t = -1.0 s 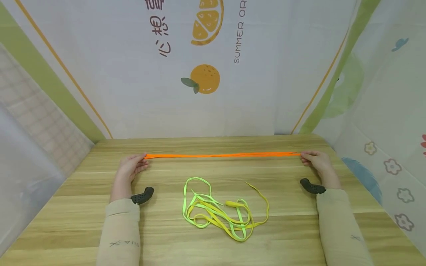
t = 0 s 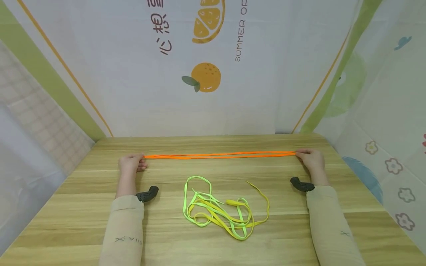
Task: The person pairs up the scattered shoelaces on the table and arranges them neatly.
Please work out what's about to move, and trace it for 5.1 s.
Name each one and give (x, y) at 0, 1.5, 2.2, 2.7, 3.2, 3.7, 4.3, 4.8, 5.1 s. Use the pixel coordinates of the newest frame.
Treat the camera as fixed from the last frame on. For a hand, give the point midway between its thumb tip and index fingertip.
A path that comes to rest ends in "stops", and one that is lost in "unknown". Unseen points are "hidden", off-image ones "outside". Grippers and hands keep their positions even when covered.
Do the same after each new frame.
left hand: (139, 155) (139, 155) (140, 144) (143, 140) (151, 134) (163, 134) (174, 146) (179, 157) (181, 163)
right hand: (296, 151) (295, 150) (296, 148) (296, 138) (288, 129) (280, 127) (256, 139) (235, 154) (225, 161)

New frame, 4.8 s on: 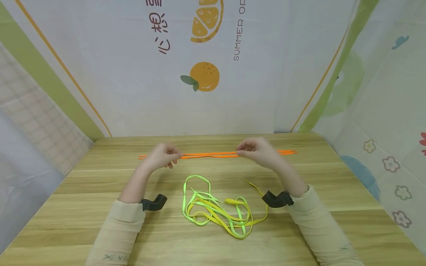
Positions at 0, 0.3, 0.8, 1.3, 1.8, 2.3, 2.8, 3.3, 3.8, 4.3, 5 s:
neon green shoelace: (209, 185) (209, 185) (209, 185) (209, 185) (209, 185) (209, 187) (208, 182) (207, 181) (208, 180) (209, 179) (213, 177)
left hand: (178, 156) (180, 162) (180, 170) (182, 175) (185, 178) (187, 180) (185, 181) (183, 181) (185, 180) (184, 183) (181, 183)
right hand: (233, 153) (224, 160) (213, 169) (205, 176) (204, 183) (204, 183) (205, 184) (206, 184) (207, 182) (207, 182) (212, 179)

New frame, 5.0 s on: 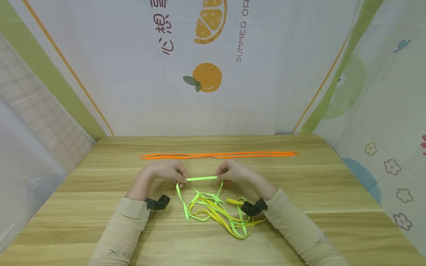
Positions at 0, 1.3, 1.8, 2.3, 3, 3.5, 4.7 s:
neon green shoelace: (214, 177) (222, 177) (225, 173) (226, 169) (228, 166) stops
left hand: (183, 183) (172, 177) (169, 175) (167, 174) (164, 172) (163, 171) (150, 170)
right hand: (214, 179) (224, 178) (232, 174) (240, 169) (255, 163) (265, 160) (293, 161)

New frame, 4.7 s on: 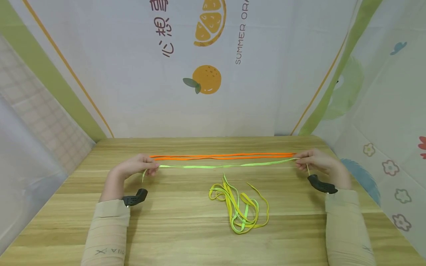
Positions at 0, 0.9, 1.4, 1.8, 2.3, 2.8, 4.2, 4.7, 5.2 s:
left hand: (150, 171) (149, 172) (146, 171) (142, 171) (141, 171) (140, 172) (136, 172) (134, 169) (137, 160)
right hand: (293, 162) (300, 165) stops

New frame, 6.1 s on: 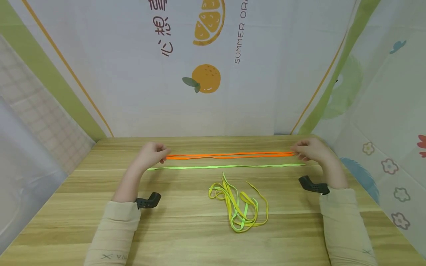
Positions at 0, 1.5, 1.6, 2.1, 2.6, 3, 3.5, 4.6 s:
neon green shoelace: (245, 216) (245, 216) (245, 216) (245, 216) (245, 216) (245, 216) (245, 215) (235, 205)
left hand: (166, 154) (197, 172) (198, 174) (204, 180) (209, 186) (210, 188) (210, 190) (205, 190)
right hand: (289, 148) (260, 154) (257, 157) (242, 170) (232, 182) (227, 190) (224, 196) (224, 198)

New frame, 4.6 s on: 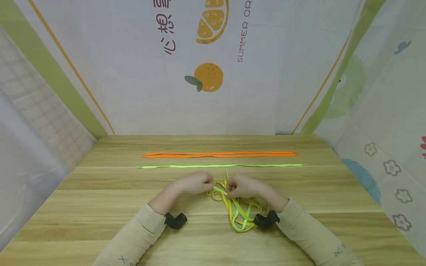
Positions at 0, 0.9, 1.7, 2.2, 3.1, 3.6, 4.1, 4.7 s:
neon green shoelace: (236, 205) (221, 187) (219, 176) (219, 171) (218, 161) (218, 154) (217, 152) (219, 151)
left hand: (206, 189) (194, 183) (182, 170) (174, 166) (162, 158) (149, 155) (139, 153) (134, 153)
right hand: (225, 198) (227, 194) (234, 184) (242, 181) (258, 171) (271, 162) (278, 159) (293, 155)

